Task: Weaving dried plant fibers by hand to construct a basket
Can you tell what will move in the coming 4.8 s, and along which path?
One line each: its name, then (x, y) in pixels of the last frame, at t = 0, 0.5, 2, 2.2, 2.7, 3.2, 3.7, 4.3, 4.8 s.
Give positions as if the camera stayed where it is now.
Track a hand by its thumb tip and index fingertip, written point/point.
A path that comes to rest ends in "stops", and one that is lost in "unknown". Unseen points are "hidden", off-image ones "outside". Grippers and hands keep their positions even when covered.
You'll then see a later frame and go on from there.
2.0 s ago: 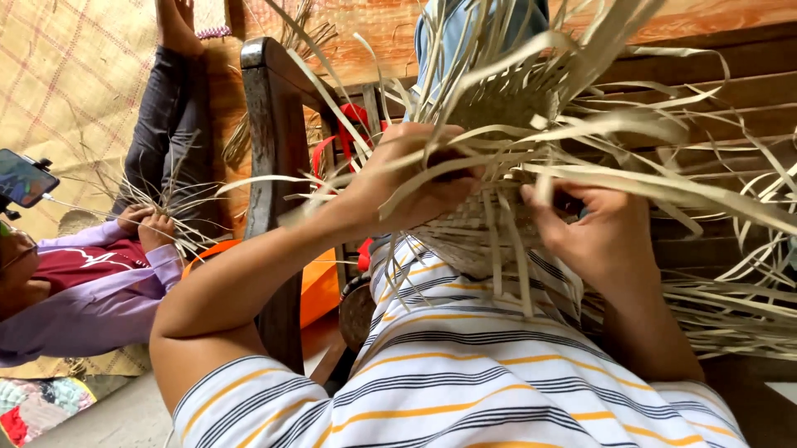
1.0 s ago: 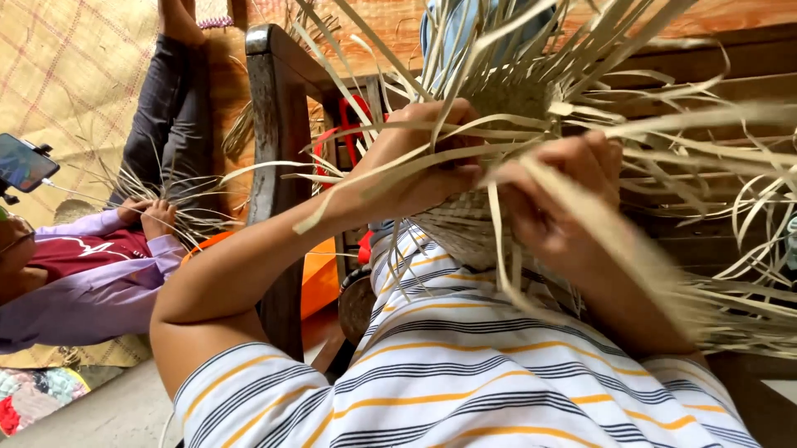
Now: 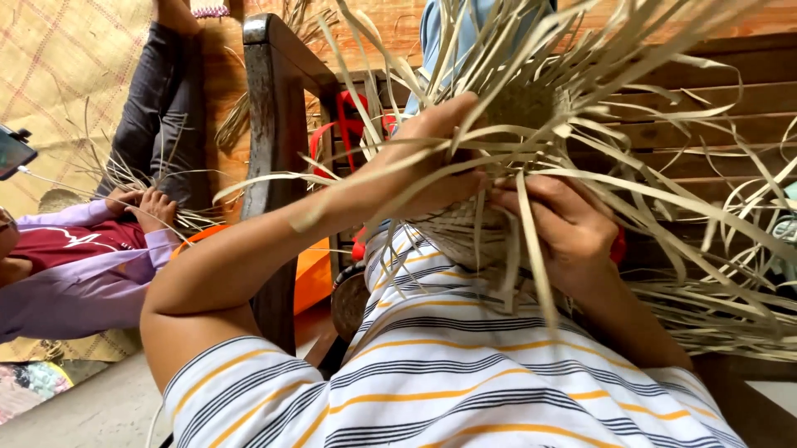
partly woven straw basket: (493, 168) (494, 168) (500, 172) (500, 172) (494, 172) (490, 167) (498, 160) (507, 163) (511, 164)
left hand: (480, 175)/(489, 144) (503, 182)/(505, 165) (503, 170)/(485, 179) (491, 170)/(476, 181) (502, 178)/(482, 184) (486, 205)/(485, 198) (503, 197)/(495, 188) (512, 186)/(493, 184) (503, 192)/(483, 185)
right hand: (507, 209)/(501, 197) (511, 157)/(521, 162) (512, 221)/(502, 207) (503, 229)/(487, 216) (509, 211)/(496, 200) (530, 162)/(533, 165) (548, 191)/(539, 183) (549, 202)/(531, 195) (538, 202)/(531, 201)

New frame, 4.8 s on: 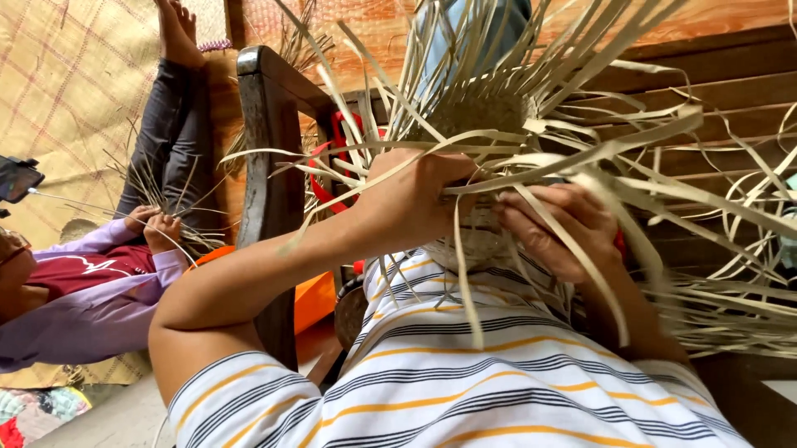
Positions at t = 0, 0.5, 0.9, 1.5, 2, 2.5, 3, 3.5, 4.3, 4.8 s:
partly woven straw basket: (481, 172) (469, 177) (464, 178) (471, 177) (469, 176) (469, 174) (459, 178) (463, 175) (461, 179) (447, 191)
left hand: (476, 198)/(457, 193) (472, 199)/(455, 194) (472, 201)/(450, 201) (458, 175)/(465, 177) (461, 191)/(475, 180) (468, 193)/(469, 187) (466, 187)/(464, 179) (467, 187)/(473, 152) (466, 178)/(467, 152) (465, 164)/(465, 166)
right hand: (508, 206)/(502, 206) (498, 207)/(492, 196) (498, 217)/(486, 211) (524, 227)/(522, 211) (508, 204)/(525, 179) (510, 205)/(525, 171) (503, 202)/(505, 174) (501, 212)/(489, 188) (499, 205)/(484, 173) (458, 188)/(442, 172)

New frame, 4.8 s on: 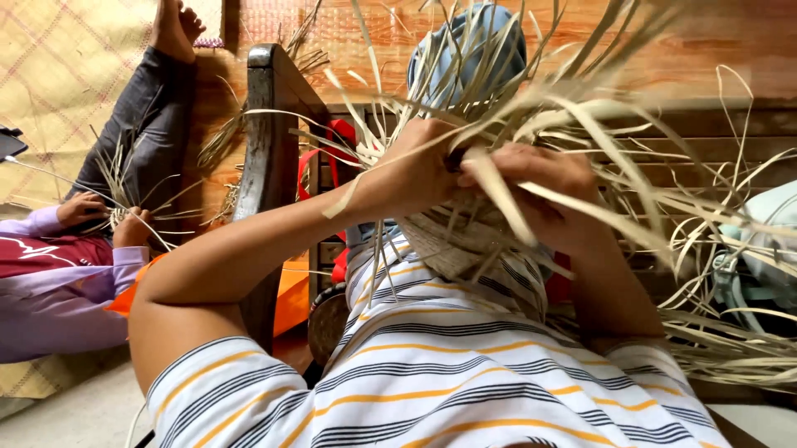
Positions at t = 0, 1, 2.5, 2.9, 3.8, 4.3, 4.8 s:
partly woven straw basket: (468, 189) (469, 188) (506, 197) (466, 180) (476, 174) (479, 172) (469, 176)
left hand: (483, 168)/(483, 170) (461, 170)/(455, 175) (527, 257)/(532, 244) (499, 191)/(481, 194) (472, 187)/(490, 186) (476, 195)/(505, 180) (470, 176)/(477, 159)
right hand: (484, 184)/(471, 168) (504, 207)/(500, 195) (496, 287)/(516, 268) (488, 219)/(495, 210) (491, 195)/(502, 178) (502, 185)/(511, 175) (504, 182)/(511, 168)

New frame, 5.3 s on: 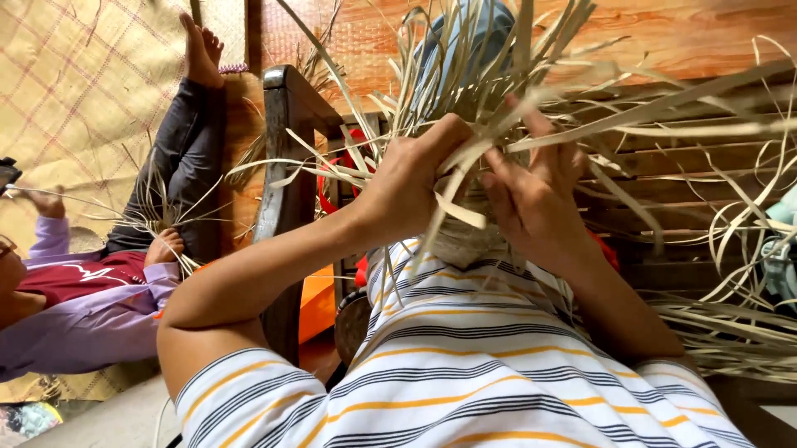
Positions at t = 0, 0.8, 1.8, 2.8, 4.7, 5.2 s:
left hand: (467, 178)/(473, 157) (473, 176)/(470, 150) (475, 179)/(480, 173) (503, 128)/(524, 108) (473, 168)/(477, 158) (473, 165)/(468, 168)
right hand: (485, 175)/(479, 143) (481, 187)/(512, 139) (500, 172)/(524, 145) (537, 128)/(531, 103) (465, 227)/(481, 230) (493, 169)/(494, 155)

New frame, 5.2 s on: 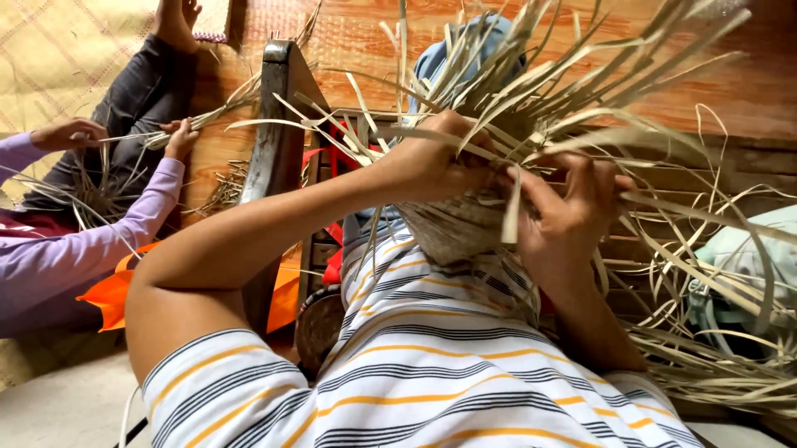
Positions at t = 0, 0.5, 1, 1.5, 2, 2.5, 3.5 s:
left hand: (493, 176)/(487, 177) (483, 172)/(500, 161) (479, 159)/(483, 166) (492, 173)/(490, 157) (487, 179)/(467, 179) (491, 185)/(481, 179) (514, 184)/(513, 162)
right hand: (512, 181)/(515, 168) (514, 154)/(524, 158) (489, 168)/(506, 170) (505, 178)/(509, 170) (508, 177)/(502, 154) (499, 185)/(504, 181) (531, 175)/(531, 171)

